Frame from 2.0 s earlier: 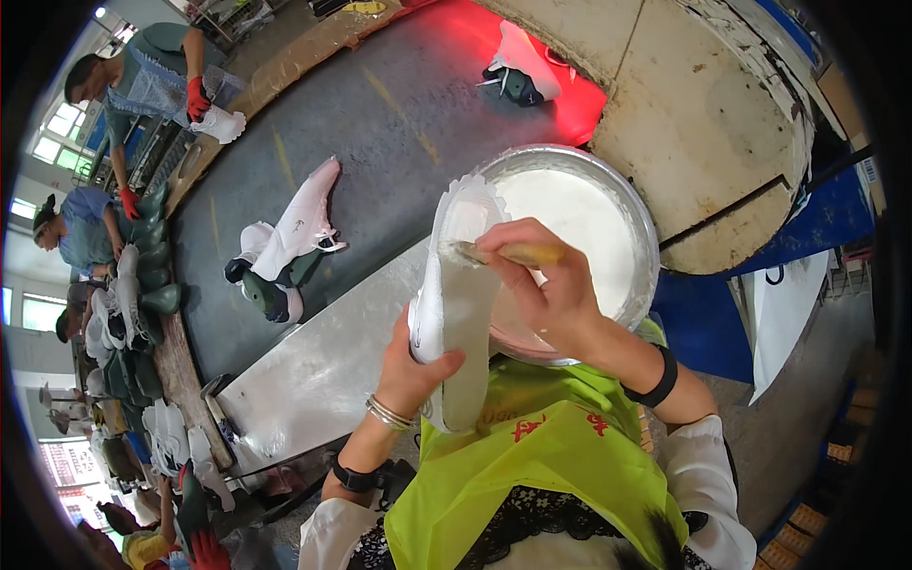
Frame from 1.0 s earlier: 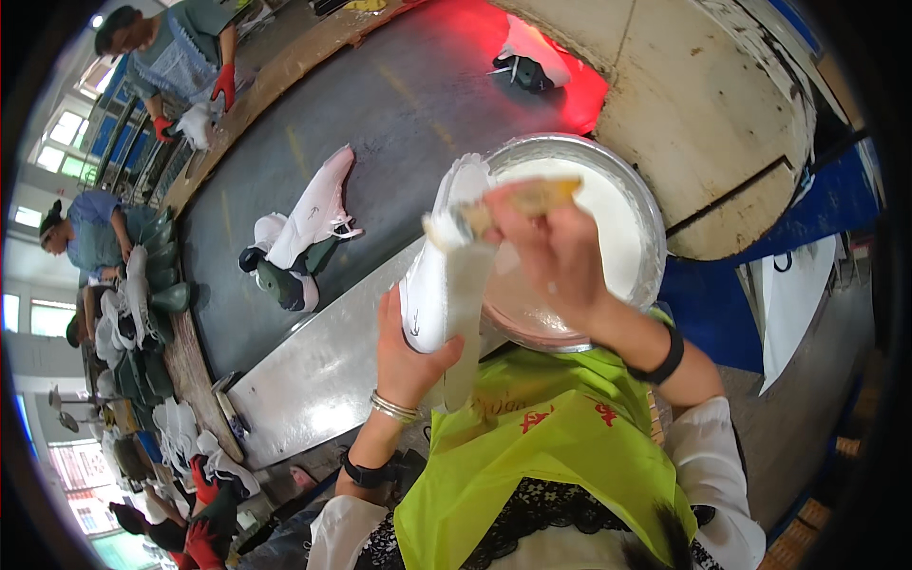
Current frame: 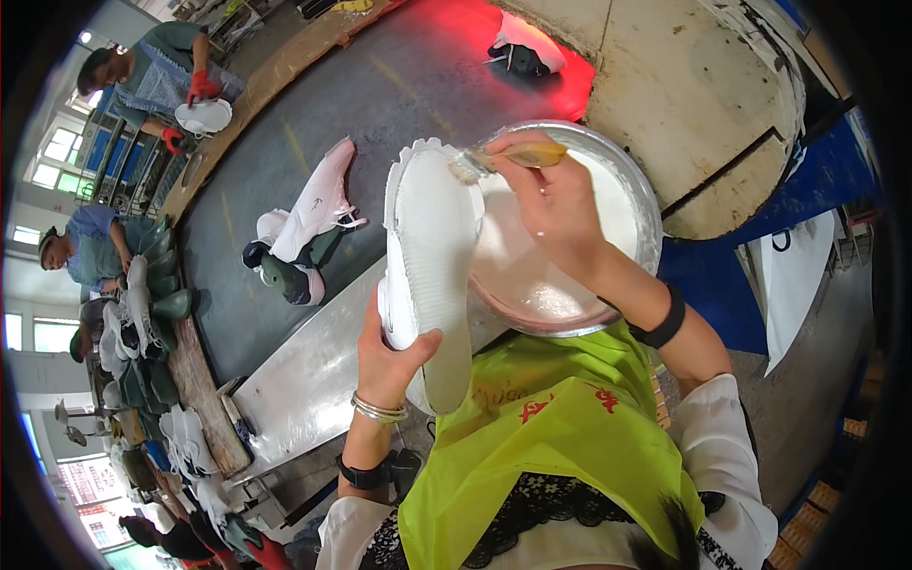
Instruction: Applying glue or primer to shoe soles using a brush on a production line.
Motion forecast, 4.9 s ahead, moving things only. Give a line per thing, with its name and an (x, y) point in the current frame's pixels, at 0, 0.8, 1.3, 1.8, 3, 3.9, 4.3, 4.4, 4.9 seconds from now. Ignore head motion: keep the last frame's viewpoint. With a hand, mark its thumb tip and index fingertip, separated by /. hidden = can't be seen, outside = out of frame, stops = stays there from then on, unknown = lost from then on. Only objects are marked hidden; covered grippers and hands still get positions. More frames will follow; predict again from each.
wooden-handled glue brush: (507, 157) (510, 203) (528, 173) (650, 185) (612, 195) (557, 187) (586, 187) (577, 187) (565, 184)
white sneaker upper on a last: (430, 274) (415, 287) (407, 249) (519, 72) (515, 60) stops
white sneaker upper on a last: (315, 214) (315, 214) (315, 214) (315, 214) (372, 144) (374, 311) (376, 305) stops
left hand: (437, 334)/(397, 280) (426, 346)/(392, 293) (401, 308)/(371, 260) (550, 77)/(500, 67) (413, 169)/(381, 183) (401, 332)/(340, 308) (419, 354)/(333, 329) (421, 374)/(342, 335) (403, 335)/(345, 323)
right hand: (507, 174)/(503, 166) (503, 197)/(503, 195) (523, 163)/(522, 170) (654, 179)/(652, 172) (619, 195)/(612, 185) (554, 187)/(550, 180) (580, 185)/(578, 181) (568, 187)/(568, 182) (559, 183)/(560, 177)

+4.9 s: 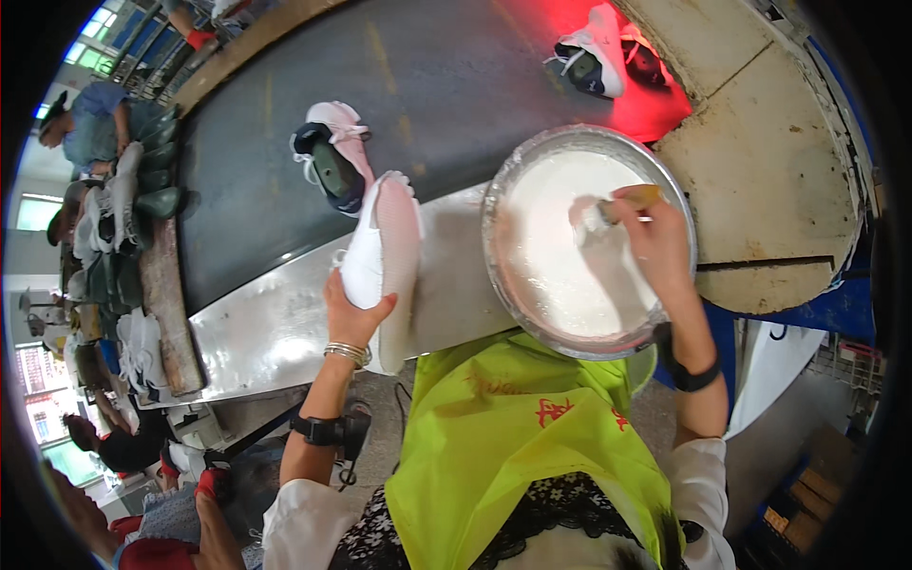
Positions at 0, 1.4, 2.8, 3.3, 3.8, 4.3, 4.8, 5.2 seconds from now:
wooden-handled glue brush: (621, 207) (578, 210) (611, 211) (619, 220) (574, 296) (610, 225) (651, 217) (609, 222)
white sneaker upper on a last: (380, 265) (460, 273) (465, 279) (493, 275) (491, 254) (495, 267) (515, 252) (505, 259)
left hand: (395, 299)/(335, 269) (453, 323)/(402, 262) (442, 330)/(414, 265) (463, 333)/(413, 257) (463, 305)/(419, 238) (469, 309)/(437, 247) (483, 296)/(449, 235) (480, 308)/(424, 239)
right hand: (617, 204)/(618, 197) (562, 218)/(560, 205) (602, 220)/(612, 217) (608, 221)/(606, 213) (565, 297)/(568, 285) (608, 225)/(612, 217) (642, 217)/(639, 205) (605, 229)/(596, 221)

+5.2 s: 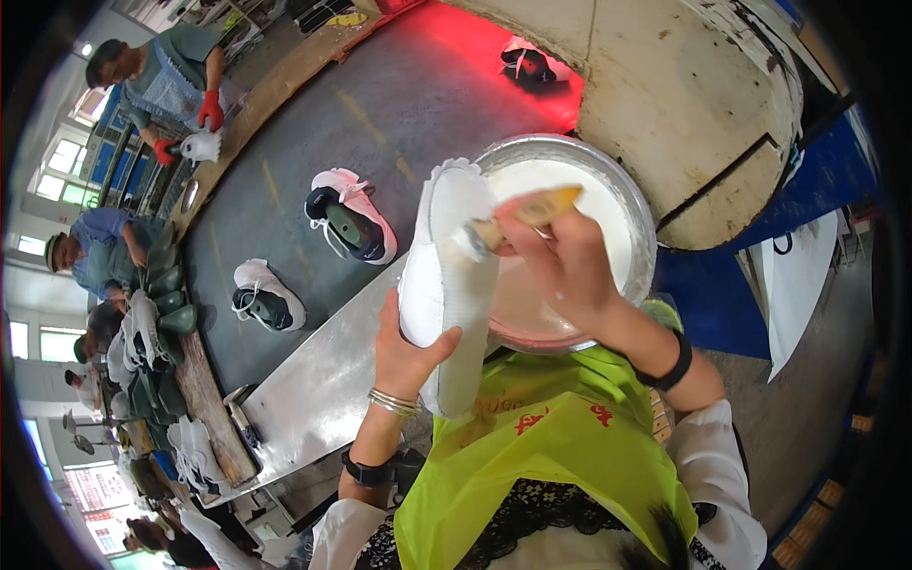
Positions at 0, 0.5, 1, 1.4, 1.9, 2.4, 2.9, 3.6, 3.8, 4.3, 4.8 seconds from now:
wooden-handled glue brush: (516, 219) (502, 196) (493, 210) (518, 191) (521, 187) (582, 219) (616, 200) (577, 233) (589, 231) (545, 208) (550, 207)
white sneaker upper on a last: (449, 285) (448, 291) (438, 295) (451, 293) (429, 283) (443, 92) (498, 68) stops
white sneaker upper on a last: (352, 217) (352, 217) (352, 217) (352, 217) (352, 217) (352, 217) (352, 217) (308, 230) (309, 221) (338, 280) (419, 337)
left hand: (453, 333)/(397, 291) (460, 335)/(398, 284) (456, 336)/(395, 282) (454, 339)/(402, 293) (437, 329)/(392, 290) (453, 91)/(436, 102) (495, 108)/(460, 82) (377, 217)/(324, 240) (358, 221)/(312, 231) (349, 337)/(364, 316) (454, 390)/(451, 355)
right hand: (511, 227)/(506, 224) (496, 193)/(495, 199) (487, 210)/(494, 214) (508, 203)/(503, 193) (508, 195)/(506, 180) (578, 225)/(570, 213) (615, 196)/(611, 191) (584, 231)/(576, 218) (597, 227)/(589, 214) (540, 210)/(542, 204) (550, 199)/(548, 197)

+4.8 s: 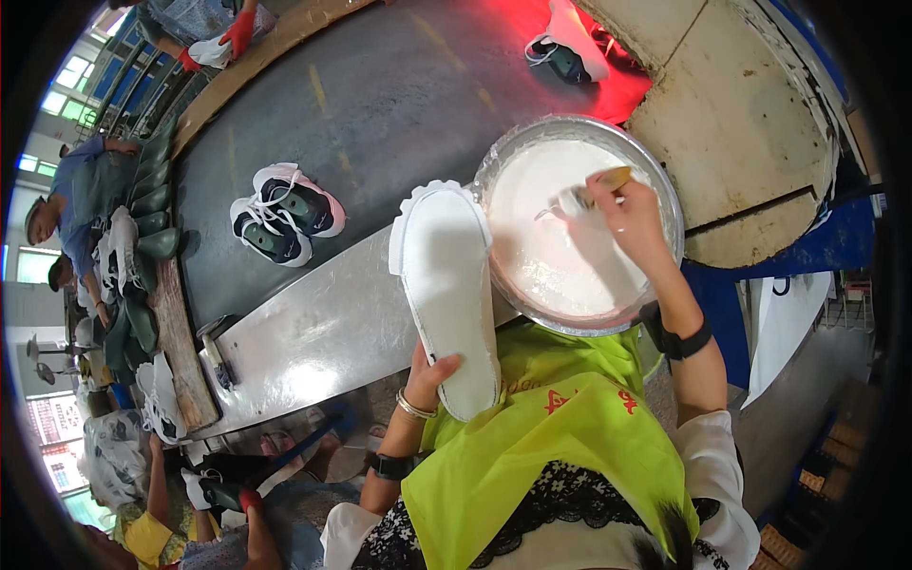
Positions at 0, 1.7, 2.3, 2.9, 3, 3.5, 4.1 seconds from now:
wooden-handled glue brush: (593, 191) (457, 207) (430, 186) (414, 188) (422, 228) (487, 220) (561, 184)
white sneaker upper on a last: (446, 296) (421, 310) (422, 310) (420, 310) (419, 310) (409, 314) (435, 287)
left hand: (454, 360)/(451, 322) (469, 346)/(408, 301) (470, 347)/(406, 301) (464, 348)/(402, 303) (463, 348)/(401, 303) (439, 364)/(395, 313) (441, 348)/(390, 288)
right hand: (595, 184)/(592, 181) (440, 209)/(446, 211) (414, 192)/(427, 192) (409, 200)/(411, 195) (413, 236)/(416, 224) (477, 220)/(483, 216) (549, 189)/(552, 177)

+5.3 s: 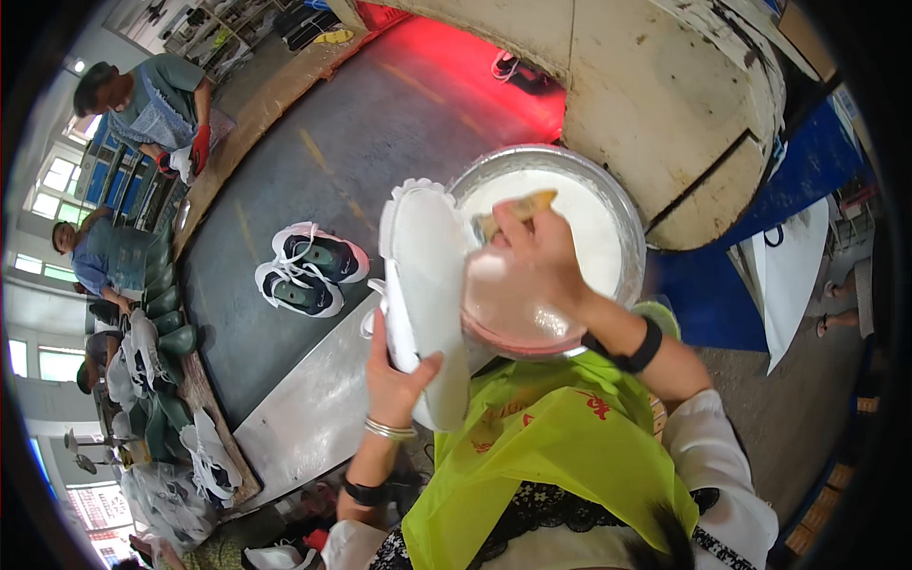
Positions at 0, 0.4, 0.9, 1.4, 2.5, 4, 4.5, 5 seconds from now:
wooden-handled glue brush: (510, 214) (563, 211) (593, 196) (536, 240) (566, 251) (455, 239) (485, 255) (500, 226)
white sneaker upper on a last: (423, 302) (413, 114) (501, 74) stops
white sneaker upper on a last: (322, 254) (322, 254) (322, 254) (283, 282) (359, 347) (473, 341) (469, 342) hidden
left hand: (435, 355)/(380, 305) (427, 106)/(404, 110) (460, 125)/(433, 114) (335, 315)/(314, 284) (354, 381)/(380, 360) (442, 348)/(469, 335) (433, 358)/(470, 348) unknown
right hand: (501, 214)/(498, 214) (560, 211)/(555, 205) (604, 187)/(600, 187) (545, 235)/(540, 227) (568, 245)/(564, 239) (448, 252)/(450, 249) (479, 270)/(473, 261) (496, 232)/(489, 224)

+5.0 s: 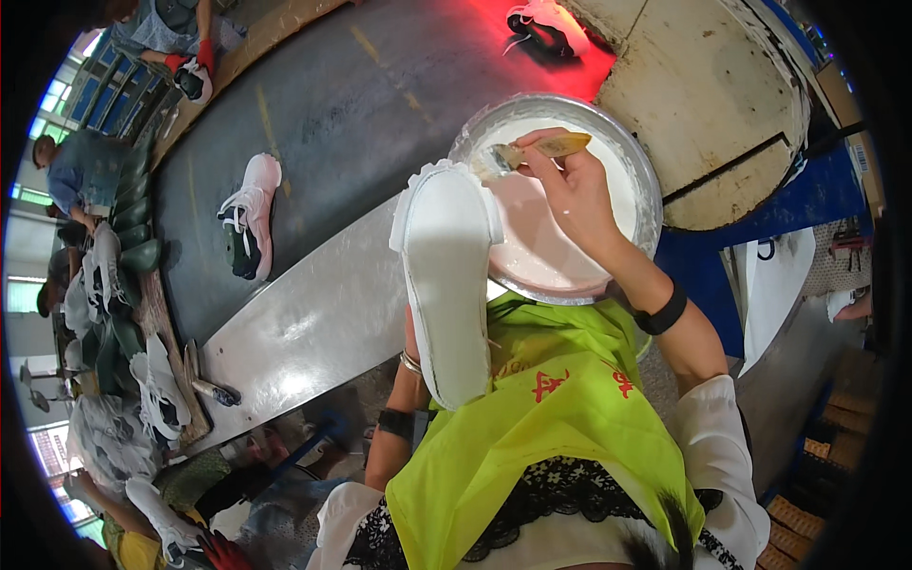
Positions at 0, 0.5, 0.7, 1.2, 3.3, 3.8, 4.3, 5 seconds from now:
wooden-handled glue brush: (533, 152) (541, 187) (548, 218) (500, 244) (506, 211) (635, 168) (635, 178) (611, 164)
white sneaker upper on a last: hidden hidden hidden (441, 273) (399, 168) (521, 43) (507, 36) (507, 36)
right hand: (528, 157)/(520, 149) (547, 185)/(539, 183) (549, 213)/(540, 211) (496, 253)/(488, 246) (507, 221)/(498, 203) (639, 166)/(636, 160) (644, 173)/(636, 166) (623, 157)/(616, 150)

